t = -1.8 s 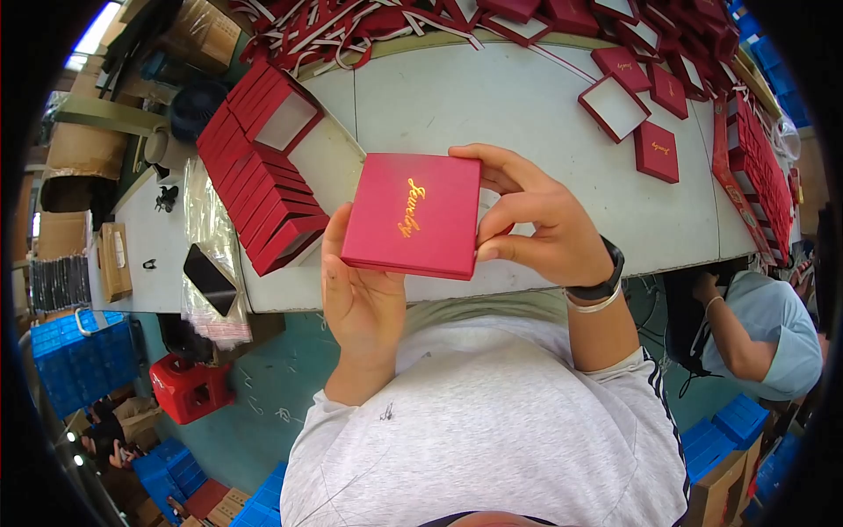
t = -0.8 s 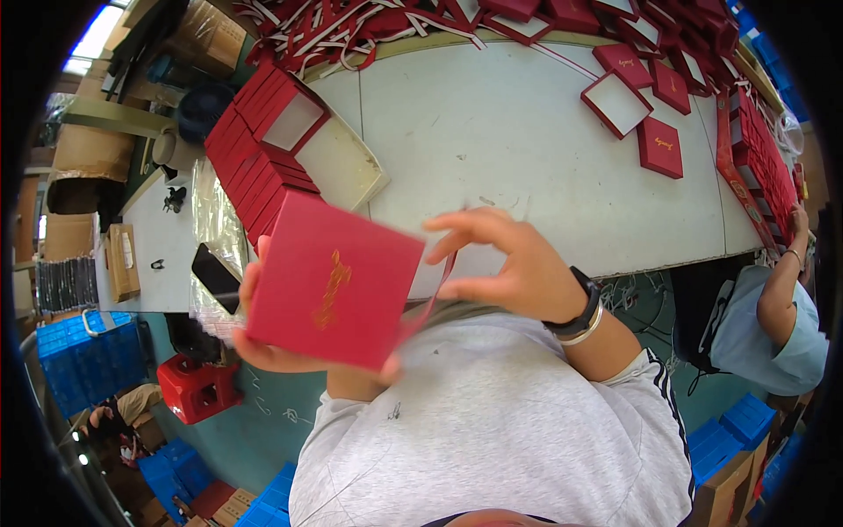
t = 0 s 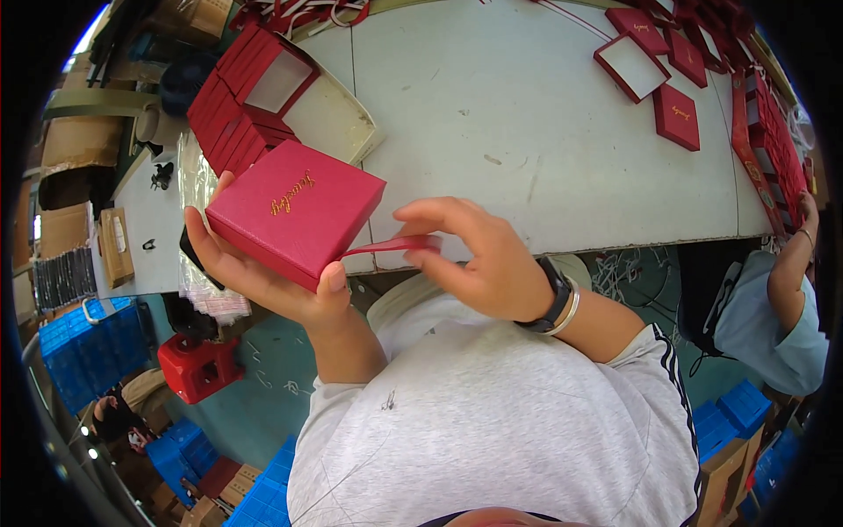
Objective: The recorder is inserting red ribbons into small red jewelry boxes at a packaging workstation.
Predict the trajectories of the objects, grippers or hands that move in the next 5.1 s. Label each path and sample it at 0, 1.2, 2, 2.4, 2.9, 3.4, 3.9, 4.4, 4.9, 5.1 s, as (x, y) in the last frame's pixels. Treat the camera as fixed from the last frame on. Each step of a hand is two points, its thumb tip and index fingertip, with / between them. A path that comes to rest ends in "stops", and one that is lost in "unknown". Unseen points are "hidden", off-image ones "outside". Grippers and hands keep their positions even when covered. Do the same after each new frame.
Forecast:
red jewelry box lid with gold lettering: (296, 211) (324, 206) (324, 205) (330, 207) (372, 212) (398, 203) (404, 180) (306, 259) (328, 212) (341, 209)
red ribbon strip: (393, 245) (420, 213) (410, 220) (417, 222) (449, 228) (440, 226) (444, 218) (422, 201) (414, 225) (429, 213)
left hand: (338, 263)/(186, 214) (267, 259)/(248, 178) (259, 263)/(249, 178) (256, 272)/(261, 173) (258, 243)/(343, 151) (294, 205)/(382, 139) (437, 252)/(318, 155) (385, 314)/(205, 309) (329, 252)/(237, 196) (321, 249)/(259, 183)
right hand: (416, 270)/(403, 218) (488, 198)/(492, 196) (496, 196)/(502, 197) (490, 193)/(494, 193) (474, 200)/(477, 197) (471, 203)/(480, 196) (471, 204)/(483, 193) (504, 227)/(505, 187) (468, 220)/(474, 202) (468, 204)/(478, 192)

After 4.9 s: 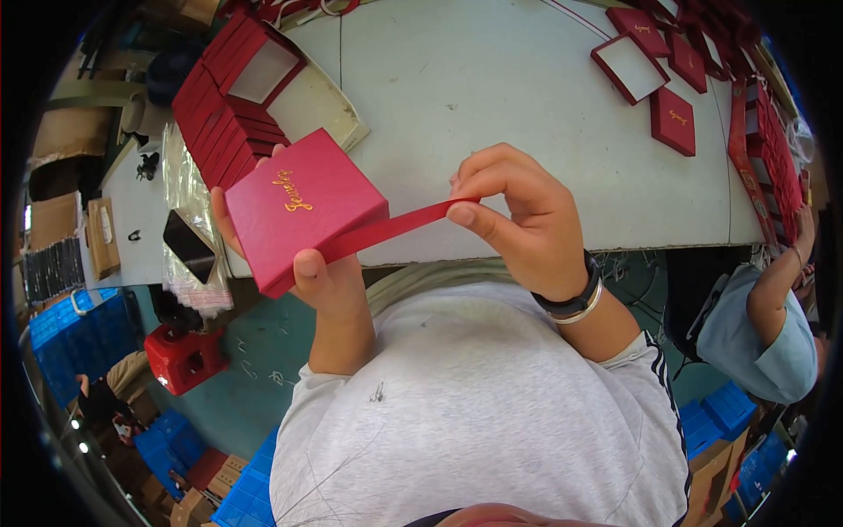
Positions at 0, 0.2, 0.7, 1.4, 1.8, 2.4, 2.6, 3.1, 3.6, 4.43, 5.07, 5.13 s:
red jewelry box lid with gold lettering: (304, 211) (317, 208) (323, 198) (364, 200) (361, 207) (376, 202) (372, 200) (406, 202) (380, 179) (216, 58) (241, 74) (240, 75)
red ribbon strip: (393, 227) (409, 214) (418, 209) (432, 215) (421, 227) (395, 216) (389, 220) (436, 233) (427, 214) (230, 59) (257, 75) (255, 76)
left hand: (301, 256)/(213, 192) (294, 251)/(237, 178) (280, 241)/(258, 165) (307, 258)/(299, 148) (313, 276)/(297, 156) (275, 238)/(351, 144) (280, 224)/(368, 141) (305, 212)/(397, 127) (302, 213)/(380, 116) (385, 166)/(404, 146) (402, 170)/(418, 147) (402, 169)/(417, 148)
right hand: (450, 222)/(456, 203) (451, 205)/(461, 193) (453, 214)/(467, 202) (438, 219)/(447, 205) (423, 239)/(429, 214) (417, 270)/(449, 195) (400, 273)/(411, 216) (410, 253)/(408, 243) (442, 200)/(417, 209) (233, 45)/(241, 56) (254, 67)/(261, 80) (253, 66)/(258, 79)

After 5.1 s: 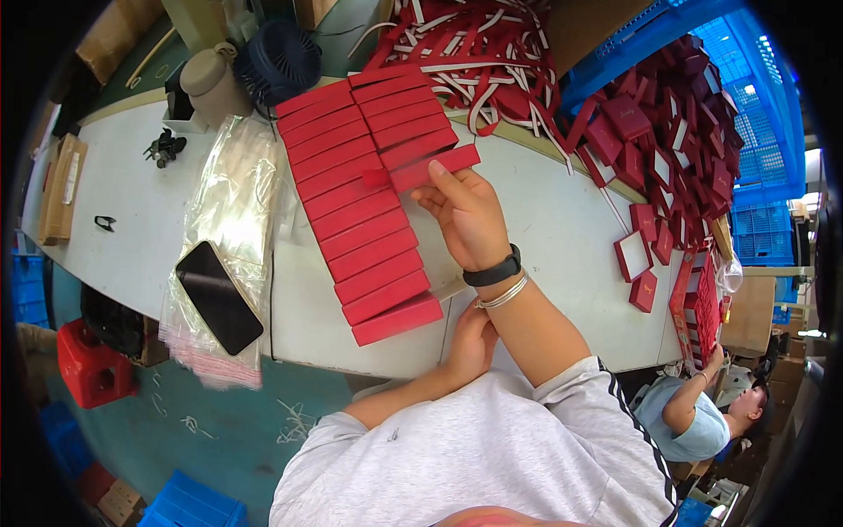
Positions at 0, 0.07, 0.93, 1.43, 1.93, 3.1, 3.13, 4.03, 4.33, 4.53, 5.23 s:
red jewelry box lid with gold lettering: (435, 167) (433, 168) (417, 158) (407, 154) (405, 157) (419, 166) stops
red ribbon strip: (429, 170) (428, 170) (412, 158) (406, 147) hidden hidden hidden hidden hidden hidden hidden
red jewelry box lid with gold lettering: (634, 256) (634, 256) (634, 256) (634, 256) (634, 256) (653, 265) (654, 265) (626, 254) (624, 249) (621, 278) (548, 352)
left hand: (488, 305)/(504, 291) (488, 305)/(503, 291) (494, 315)/(503, 300) (401, 207)/(382, 150) (367, 200)/(362, 151) (407, 346)/(409, 326) (427, 353)/(430, 336) (389, 206)/(373, 165) (430, 339)/(429, 313) (488, 391)/(489, 373) (510, 341)/(525, 324)
right hand: (437, 163)/(426, 176) (437, 161)/(424, 173) (420, 160)/(403, 160) (406, 156)/(390, 161) (374, 152)/(365, 155) (620, 280)/(641, 272) (620, 281)/(639, 273) (623, 272)/(645, 265) (613, 259)/(638, 246) (648, 294)/(623, 266) (544, 383)/(572, 359)

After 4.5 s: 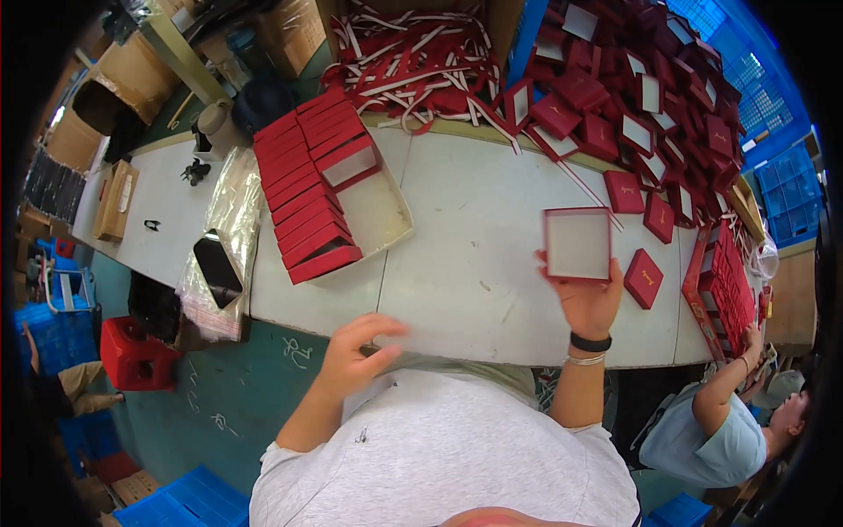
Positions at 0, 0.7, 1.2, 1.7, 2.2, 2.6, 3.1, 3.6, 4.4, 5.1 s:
red jewelry box lid with gold lettering: (578, 244) (454, 307) (449, 335) (460, 287) (452, 297) (456, 278) (460, 312) (462, 322) (466, 328) (449, 309)
red ribbon strip: hidden hidden hidden hidden (490, 117) (532, 172) (566, 335) (570, 345) (573, 350) (543, 313)
white ribbon backing strip: hidden hidden hidden hidden hidden (505, 255) (484, 314) (479, 330) (485, 329) (543, 313)
left hand: (397, 347)/(398, 329) (405, 291)/(434, 282) (418, 293)/(454, 304) (457, 310)/(466, 289) (439, 302)/(448, 284) (452, 304)/(448, 288) (468, 319)/(471, 315) (467, 332)/(469, 329) (469, 334)/(471, 333) (469, 341)/(469, 337)
right hand: (609, 255)/(576, 229) (467, 351)/(465, 309) (482, 306)/(471, 261) (488, 162)/(494, 143) (487, 118)/(496, 120) (537, 217)/(527, 229) (502, 358)/(510, 353) (490, 372)/(504, 365) (498, 370)/(509, 355) (492, 352)/(497, 337)

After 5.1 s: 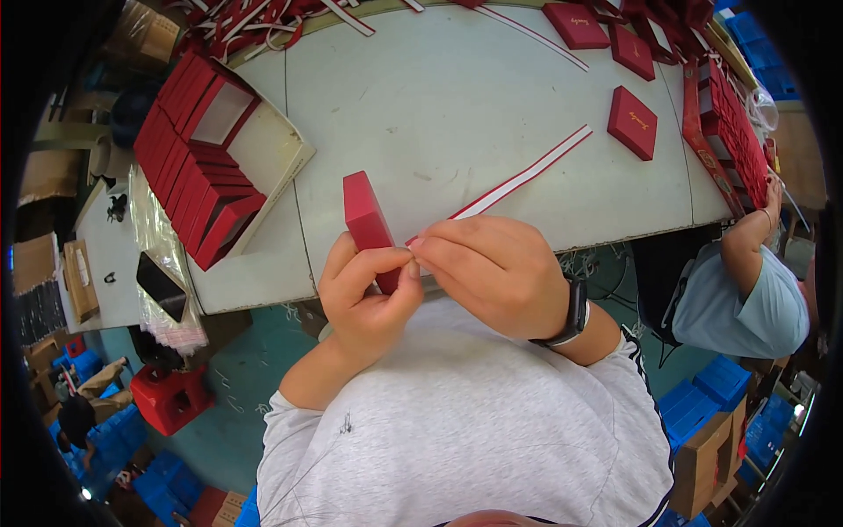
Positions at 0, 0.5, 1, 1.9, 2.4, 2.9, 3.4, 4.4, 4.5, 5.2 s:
red jewelry box lid with gold lettering: (370, 227) (371, 235) (260, 181) (264, 243) (301, 244) (301, 241) (199, 265) (256, 213) (254, 215) (232, 217)
red ribbon strip: (498, 194) (505, 192) (400, 298) (316, 306) (346, 282) (348, 278) (322, 278) (379, 252) (384, 252) (369, 248)
white ribbon backing strip: (498, 194) (505, 192) (622, 339) hidden hidden hidden hidden hidden hidden hidden
left hand: (409, 262)/(402, 258) (404, 269)/(399, 265) (235, 249)/(245, 231) (250, 287)/(253, 244) (284, 305)/(296, 236) (314, 278)/(298, 240) (212, 301)/(173, 286) (233, 252)/(217, 231) (239, 254)/(221, 236) (209, 269)/(197, 259)
right hand: (439, 270)/(432, 250) (465, 239)/(460, 229) (654, 359)/(657, 359) (342, 333)/(343, 328) (366, 290)/(378, 292) (368, 293)/(379, 289) (384, 293)/(385, 271) (478, 264)/(491, 258) (486, 265)/(502, 260) (473, 252)/(487, 247)

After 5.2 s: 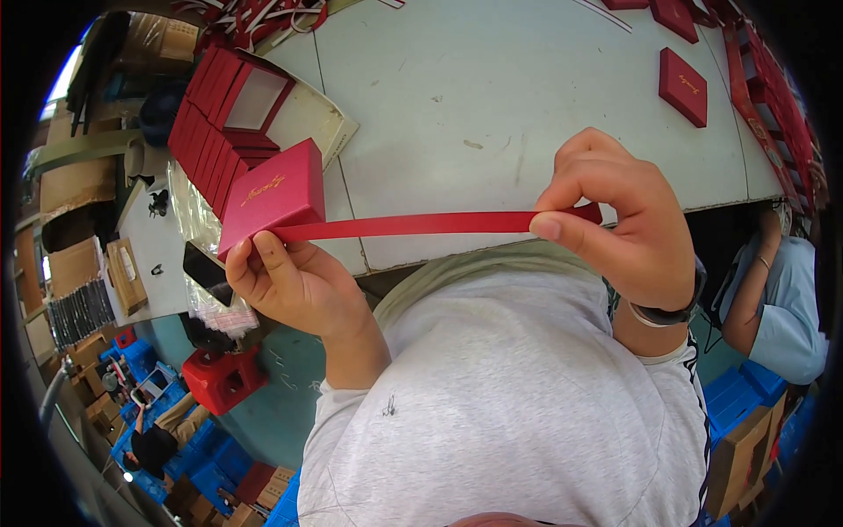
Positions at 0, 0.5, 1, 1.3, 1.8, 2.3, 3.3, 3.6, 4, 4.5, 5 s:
red jewelry box lid with gold lettering: (274, 199) (313, 192) (375, 194) (396, 206) (379, 201) (323, 224) (313, 223) (338, 212) (350, 197) (377, 213) (395, 236)
red ribbon strip: (421, 223) (425, 196) (452, 171) (478, 202) (443, 243) (403, 283) (435, 209) (433, 190) (444, 178) (476, 188) (467, 230)
left hand: (252, 253)/(239, 244) (267, 255)/(255, 253) (292, 230)/(276, 237) (295, 226)/(282, 212) (385, 327)/(295, 195) (392, 305)/(191, 294) (323, 307)/(210, 245) (326, 291)/(243, 216) (323, 263)/(266, 201) (329, 292)/(292, 190) (333, 336)/(326, 187)
right hand: (535, 224)/(548, 219) (524, 152)/(525, 149) (492, 139)/(495, 144) (482, 176)/(479, 179) (457, 240)/(462, 226) (448, 294)/(421, 268) (546, 136)/(545, 135) (535, 113)/(528, 112) (556, 108)/(546, 106) (524, 113)/(512, 113) (478, 150)/(471, 145)

